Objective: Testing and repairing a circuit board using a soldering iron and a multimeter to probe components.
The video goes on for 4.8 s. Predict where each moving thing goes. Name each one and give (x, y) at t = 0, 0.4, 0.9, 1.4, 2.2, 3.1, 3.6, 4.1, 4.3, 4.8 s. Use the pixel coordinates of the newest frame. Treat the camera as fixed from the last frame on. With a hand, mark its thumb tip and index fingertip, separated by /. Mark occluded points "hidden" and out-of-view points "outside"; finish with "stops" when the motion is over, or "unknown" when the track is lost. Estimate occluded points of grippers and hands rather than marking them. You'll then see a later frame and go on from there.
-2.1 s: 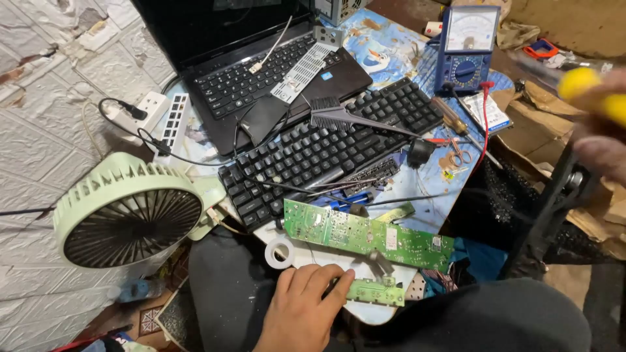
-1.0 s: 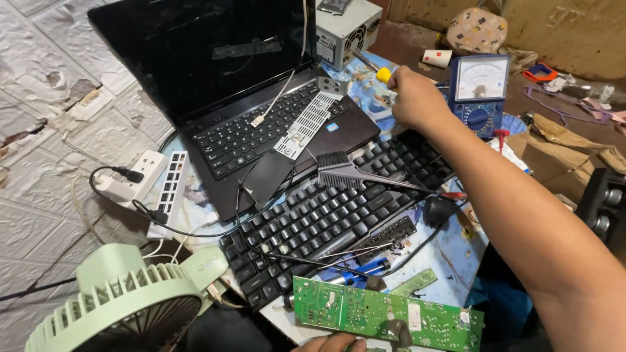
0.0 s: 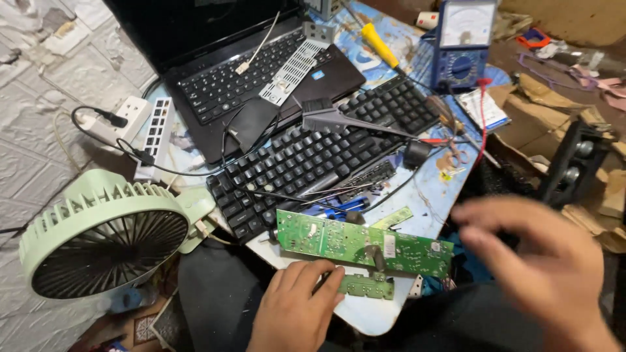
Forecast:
multimeter probe with red lead: hidden hidden hidden hidden hidden hidden (535, 276) (519, 293) (558, 272) (547, 88)
left hand: (341, 296)/(342, 271) (331, 297)/(333, 276) outside (411, 314)/(414, 311) (481, 237)/(457, 207) (513, 185)/(534, 188) (522, 294)/(500, 254) (537, 293)/(541, 297) (591, 274)/(575, 276) (457, 59)/(427, 49)
right hand: (466, 233)/(466, 228) (511, 226)/(501, 227) (435, 204)/(449, 168) (435, 193)/(468, 157) (495, 194)/(484, 194) (496, 285)/(490, 292) (613, 232)/(605, 226) (585, 273)/(513, 210) outside/(520, 253) (520, 86)/(515, 71)

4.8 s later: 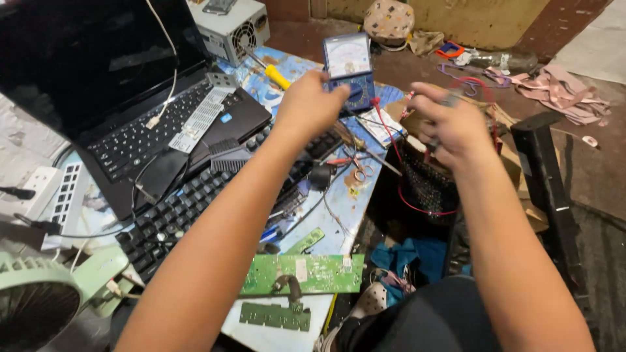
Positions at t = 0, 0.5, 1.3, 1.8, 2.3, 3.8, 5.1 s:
multimeter probe with red lead: (440, 99) (398, 90) (401, 85) (547, 241) hidden outside outside
multimeter probe with black lead: (431, 143) (393, 92) hidden hidden hidden outside (316, 327)
left hand: (346, 85)/(327, 77) (353, 110)/(336, 104) (347, 111)/(330, 106) (411, 225)/(377, 229) outside outside (266, 322)/(258, 330)
right hand: (416, 100)/(413, 87) (373, 101)/(371, 85) (377, 92)/(379, 95) (568, 232)/(556, 244) outside outside (275, 315)/(287, 309)

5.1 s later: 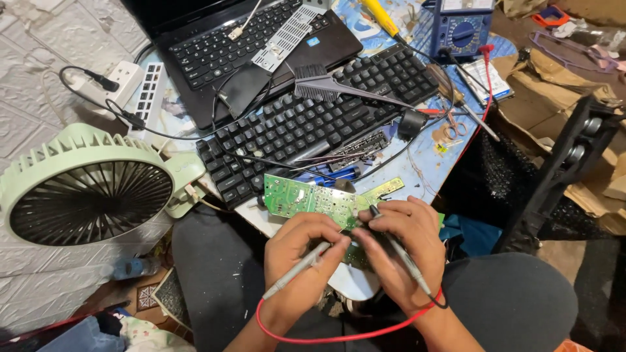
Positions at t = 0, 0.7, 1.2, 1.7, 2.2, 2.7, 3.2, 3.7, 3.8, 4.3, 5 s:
multimeter probe with red lead: (301, 266) (322, 249) stops
multimeter probe with black lead: (401, 251) (419, 237) (422, 237) (424, 236) (424, 237) (425, 237) (426, 237) (427, 237) (427, 237) (427, 237) (441, 262)
left hand: (346, 237)/(340, 243) (365, 223)/(362, 222) (365, 219)/(364, 223) (371, 221)/(368, 222) stops
right hand: (357, 233)/(370, 230) (378, 215)/(384, 214) (378, 216)/(388, 214) (379, 214)/(387, 215) (380, 217)/(389, 215) (379, 217)/(389, 215) (379, 216)/(389, 214) (380, 214)/(390, 214) (379, 214)/(389, 214) (378, 216)/(388, 215) (414, 232)/(420, 219)

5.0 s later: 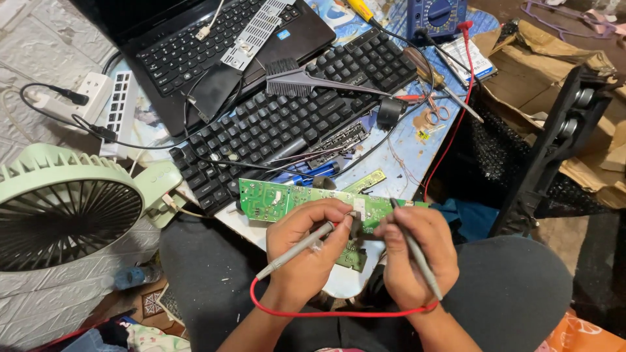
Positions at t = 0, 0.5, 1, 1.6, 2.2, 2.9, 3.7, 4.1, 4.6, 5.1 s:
multimeter probe with red lead: (296, 249) (295, 264) stops
multimeter probe with black lead: (420, 256) (403, 288) (405, 300) (393, 301) (392, 298) (396, 292) (397, 287) stops
left hand: (346, 219)/(342, 223) (348, 231)/(340, 235) stops
right hand: (391, 227)/(396, 213) (378, 263)/(386, 251) (379, 276)/(378, 267) (363, 273)/(363, 266) (360, 268)/(360, 262) stops

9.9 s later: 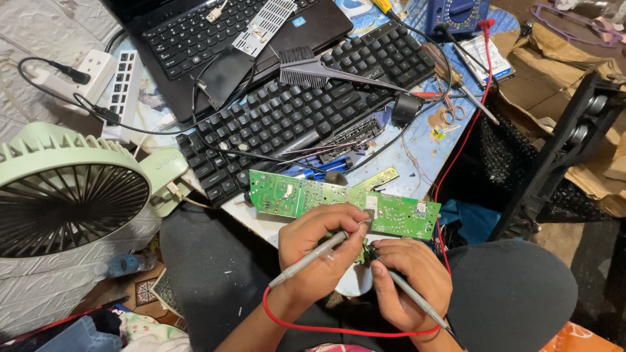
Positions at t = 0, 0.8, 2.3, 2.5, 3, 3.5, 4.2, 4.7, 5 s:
multimeter probe with black lead: (411, 292) (404, 283) (406, 289) (418, 298) (402, 307) stops
right hand: (377, 261)/(374, 262) (377, 256)/(383, 250) (376, 258)/(382, 252) (393, 274)/(402, 266) (378, 280)/(381, 281) (374, 276)/(378, 274) stops

